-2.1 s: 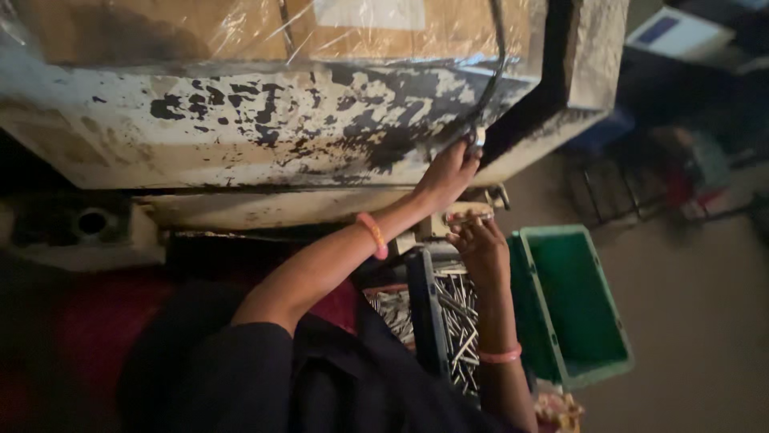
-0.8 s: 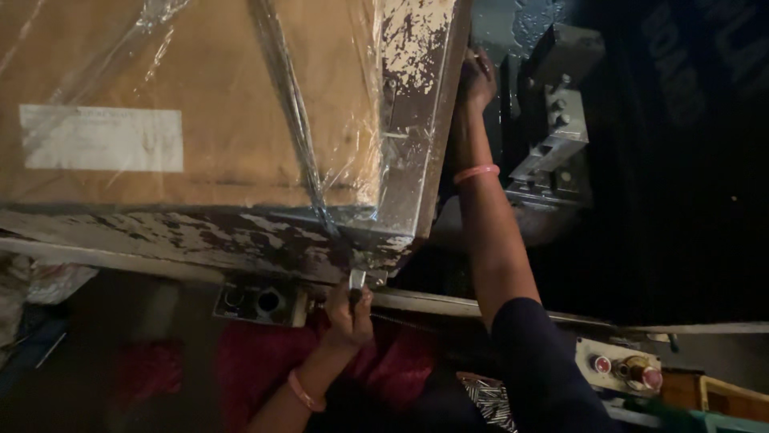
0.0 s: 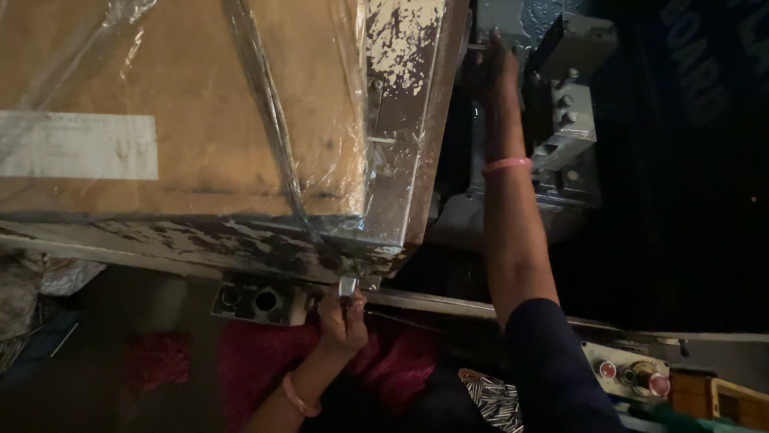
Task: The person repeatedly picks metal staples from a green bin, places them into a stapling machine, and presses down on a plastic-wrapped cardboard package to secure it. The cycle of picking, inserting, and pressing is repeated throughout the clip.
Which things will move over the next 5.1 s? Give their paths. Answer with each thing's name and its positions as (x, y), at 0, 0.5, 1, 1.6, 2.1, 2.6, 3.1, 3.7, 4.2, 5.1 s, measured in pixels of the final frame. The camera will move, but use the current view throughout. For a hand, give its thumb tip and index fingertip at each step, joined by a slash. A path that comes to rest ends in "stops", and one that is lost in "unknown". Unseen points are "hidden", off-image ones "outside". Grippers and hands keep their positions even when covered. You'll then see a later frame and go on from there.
sliding machine door with plastic-wrapped cardboard cover: (192, 135) (299, 177) (299, 177) (299, 177) (299, 177) (328, 182) (387, 212) (484, 220) (511, 227) (557, 154)
metal pin: (476, 47) hidden hidden hidden hidden hidden hidden hidden outside hidden
left hand: (358, 298)/(360, 295) (268, 277)/(246, 264) (249, 298)/(241, 299) (237, 299)/(228, 309) (304, 297)/(295, 282) (341, 277)/(295, 244) (405, 290)/(350, 241) (603, 357)/(590, 288) (656, 386)/(689, 323) (517, 143)/(497, 57)
right hand: (496, 30)/(481, 46) (528, 69)/(512, 73) (522, 72)/(504, 59) (480, 45)/(465, 51) (470, 45)/(467, 68) (471, 212)/(474, 204) (573, 329)/(579, 328) (690, 406)/(706, 410) outside (702, 147)/(751, 87)

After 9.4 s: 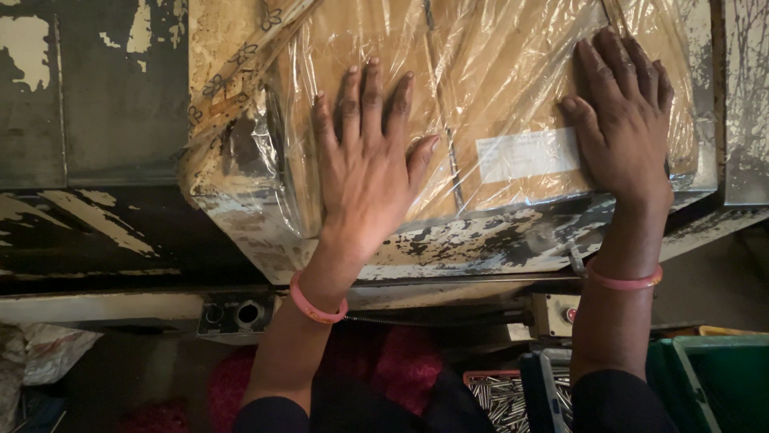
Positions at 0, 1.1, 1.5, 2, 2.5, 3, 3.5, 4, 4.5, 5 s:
left hand: (431, 136)/(399, 76) (428, 135)/(397, 74) (429, 134)/(396, 73) (418, 143)/(389, 90) (446, 199)/(425, 148) (561, 285)/(573, 231) (536, 364)/(543, 344) (527, 378)/(519, 373) (530, 376)/(529, 375) (536, 375)/(538, 364)
right hand: (572, 96)/(586, 40) (570, 95)/(587, 38) (573, 97)/(588, 38) (563, 129)/(562, 128) unknown

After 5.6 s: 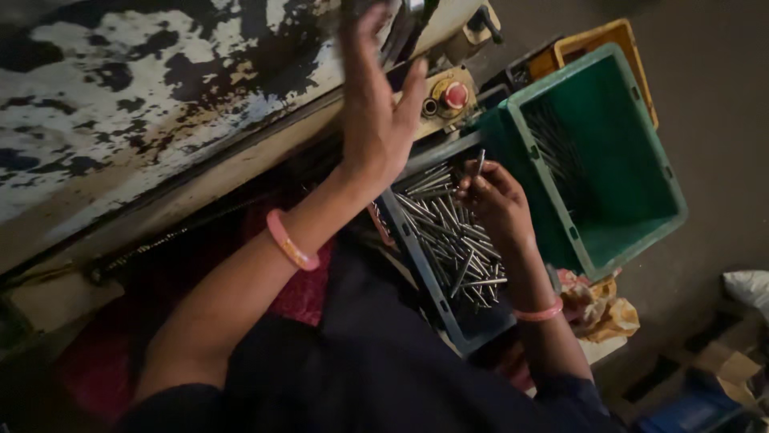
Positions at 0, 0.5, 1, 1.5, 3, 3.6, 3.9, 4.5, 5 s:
sliding machine door with plastic-wrapped cardboard cover: (168, 90) (101, 115) outside outside outside outside stops
metal pin: (479, 165) (473, 163) (452, 148) (228, 52) hidden hidden hidden hidden hidden
left hand: (421, 65)/(384, 18) (424, 12)/(425, 34) (200, 124)/(219, 146) (14, 250)/(59, 259) (126, 248)/(130, 246) (49, 294)/(41, 295) (78, 295)/(78, 296) (92, 317)/(110, 315) (82, 312)/(76, 324)
right hand: (480, 178)/(472, 168) (475, 174)/(463, 167) (435, 176)/(431, 169) (211, 63)/(207, 52) outside outside outside unknown

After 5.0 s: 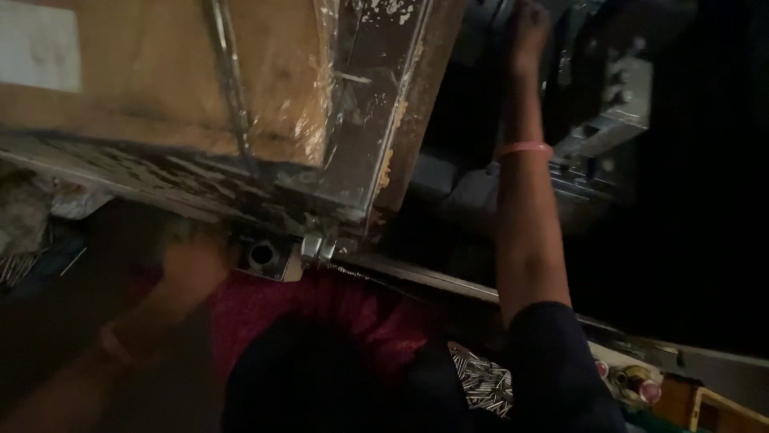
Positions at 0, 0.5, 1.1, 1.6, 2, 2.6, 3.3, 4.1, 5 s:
sliding machine door with plastic-wrapped cardboard cover: (210, 102) (304, 117) (420, 160) (541, 220) (556, 226) (529, 82) stops
metal pin: hidden hidden hidden hidden hidden hidden (487, 298) (245, 203) (412, 101)
left hand: (240, 248)/(226, 250) (299, 232)/(242, 199) (423, 261)/(368, 201) (594, 345)/(595, 265) (624, 353)/(647, 288) (528, 390)/(529, 389) (486, 301)/(491, 307) (298, 171)/(312, 157) (435, 86)/outside
right hand: (527, 4)/(522, 1) (463, 147)/(474, 143) (600, 349)/(601, 342) outside/(675, 431) outside outside/(638, 415) (594, 360)/(594, 347) (623, 335)/(624, 314) (685, 130)/outside

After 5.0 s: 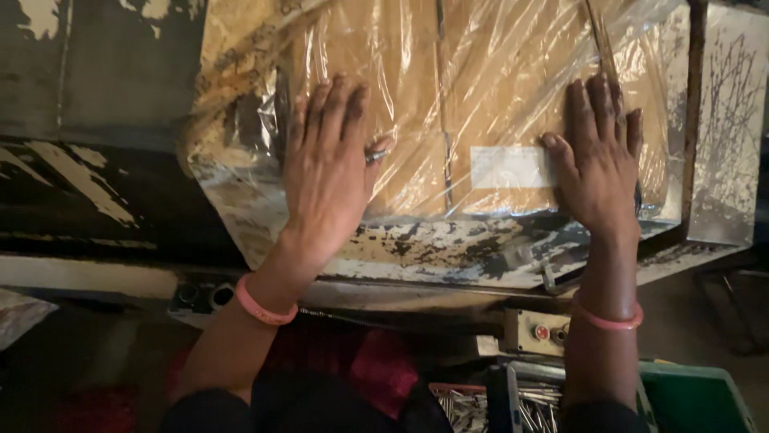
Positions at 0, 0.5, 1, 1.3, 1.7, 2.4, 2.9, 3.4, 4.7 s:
left hand: (389, 140)/(354, 83) (397, 142)/(371, 85) (389, 138)/(356, 80) (382, 136)/(353, 83) (378, 136)/(352, 86) (375, 136)/(356, 87) (370, 132)/(352, 86) stops

